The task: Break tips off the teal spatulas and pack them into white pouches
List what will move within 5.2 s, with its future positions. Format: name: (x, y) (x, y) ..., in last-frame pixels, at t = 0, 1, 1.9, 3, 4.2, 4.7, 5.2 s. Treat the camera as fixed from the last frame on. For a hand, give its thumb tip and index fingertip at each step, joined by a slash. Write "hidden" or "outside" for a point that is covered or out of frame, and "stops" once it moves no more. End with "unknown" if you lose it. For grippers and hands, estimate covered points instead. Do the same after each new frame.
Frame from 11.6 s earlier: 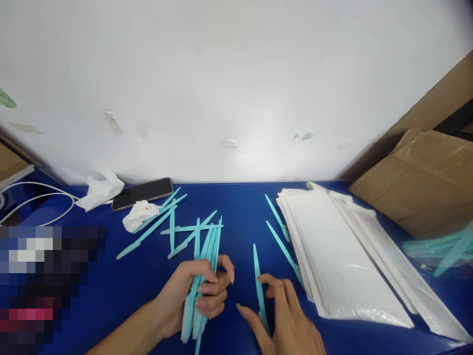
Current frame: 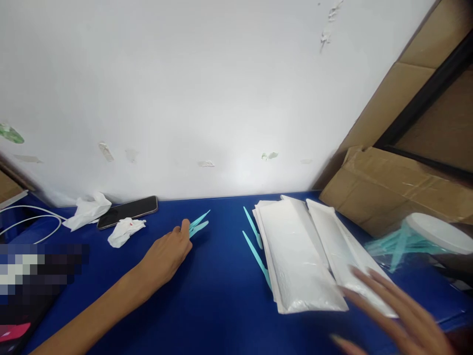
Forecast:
small bunch of teal spatulas: (194, 229) (261, 260) (174, 247) (190, 262) stops
teal spatula: (257, 258) (257, 258) hidden (243, 265) (243, 265) (234, 254) (226, 259)
stack of white pouches: (297, 256) (293, 241) stops
left hand: (186, 241)/(188, 237) (249, 260)/(265, 246) (190, 235)/(187, 254) (193, 242)/(208, 237) (194, 245)/(209, 239) (195, 245)/(206, 238) (194, 244)/(204, 235)
right hand: (348, 324)/(351, 290) (299, 286)/(290, 257) unknown

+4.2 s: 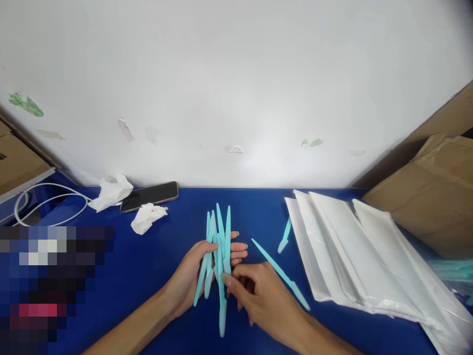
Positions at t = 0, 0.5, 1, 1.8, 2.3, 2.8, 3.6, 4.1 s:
small bunch of teal spatulas: (217, 262) (216, 262) (214, 261) (221, 265) (219, 272) (219, 273) (204, 263) (215, 264)
teal spatula: (281, 273) (269, 258) (259, 262) (235, 281) hidden hidden hidden hidden
left hand: (222, 242)/(237, 236) (223, 242)/(232, 233) (222, 241)/(232, 231) (229, 247)/(236, 236) (234, 250)/(235, 261) (236, 255)/(244, 250) (216, 229)/(222, 237) (223, 238)/(210, 211)
right hand: (225, 274)/(235, 302) (261, 270)/(263, 268) (267, 273)/(260, 267) (234, 268)/(235, 273) (230, 241)/(230, 224) (245, 214)/(253, 211) (248, 290)/(256, 251) (428, 331)/(405, 293)

